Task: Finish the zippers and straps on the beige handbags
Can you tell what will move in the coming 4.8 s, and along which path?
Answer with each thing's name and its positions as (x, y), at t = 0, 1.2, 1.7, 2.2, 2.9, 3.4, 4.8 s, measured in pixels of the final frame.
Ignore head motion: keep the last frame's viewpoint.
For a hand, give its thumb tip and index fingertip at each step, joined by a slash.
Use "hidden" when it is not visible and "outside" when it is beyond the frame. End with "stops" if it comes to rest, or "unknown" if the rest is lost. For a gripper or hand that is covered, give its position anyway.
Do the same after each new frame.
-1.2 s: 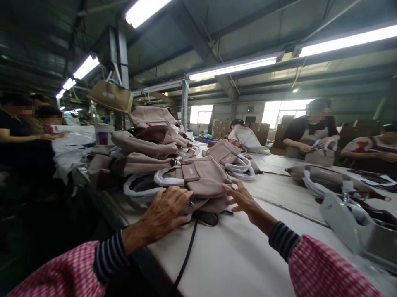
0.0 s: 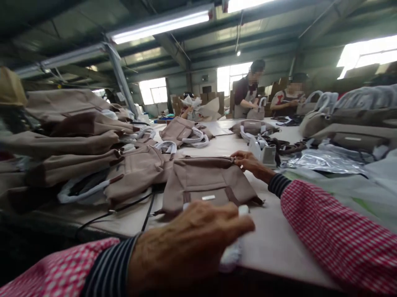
beige handbag with white-wrapped handles: (208, 185) (202, 213) (206, 209) (209, 206) (211, 206) (213, 205) (210, 209)
left hand: (232, 228)/(246, 228) (187, 187)/(186, 188) (255, 190)/(255, 187) (232, 172)/(227, 172) (230, 167)/(228, 174) (229, 163)/(223, 170) (236, 179)/(230, 181)
right hand: (235, 164)/(231, 160) (221, 223)/(214, 198) unknown

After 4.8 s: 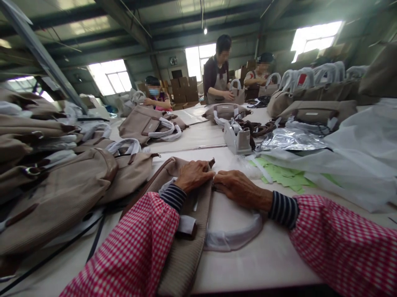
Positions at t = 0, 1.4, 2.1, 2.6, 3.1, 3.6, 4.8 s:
beige handbag with white-wrapped handles: (185, 216) (184, 219) (178, 219) (179, 219) (178, 218) (182, 215) (168, 220)
left hand: (212, 172)/(206, 176) (206, 168)/(204, 172) (194, 184)/(210, 174) (195, 183)/(209, 171) (193, 180)/(209, 170) (194, 181)/(199, 187) (197, 187)/(205, 192)
right hand: (219, 185)/(218, 189) (215, 188)/(218, 193) (216, 182)/(215, 185) (216, 172)/(216, 176) (208, 234)/(214, 237) (208, 233)/(215, 238) unknown

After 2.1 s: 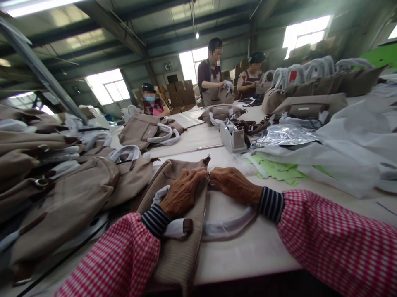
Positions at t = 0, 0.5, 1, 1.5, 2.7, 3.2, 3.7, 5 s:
beige handbag with white-wrapped handles: (180, 219) (181, 219) (180, 217) (183, 213) (169, 218) (172, 215) (177, 214) (178, 235)
left hand: (194, 184)/(208, 174) (194, 183)/(208, 171) (193, 180)/(208, 170) (193, 181)/(198, 186) (195, 186)/(203, 190) (197, 186)/(199, 190) (193, 184)/(192, 186) (182, 190)/(178, 197)
right hand: (215, 181)/(214, 184) (214, 172)/(215, 176) (208, 229)/(214, 232) (208, 228)/(215, 232) unknown

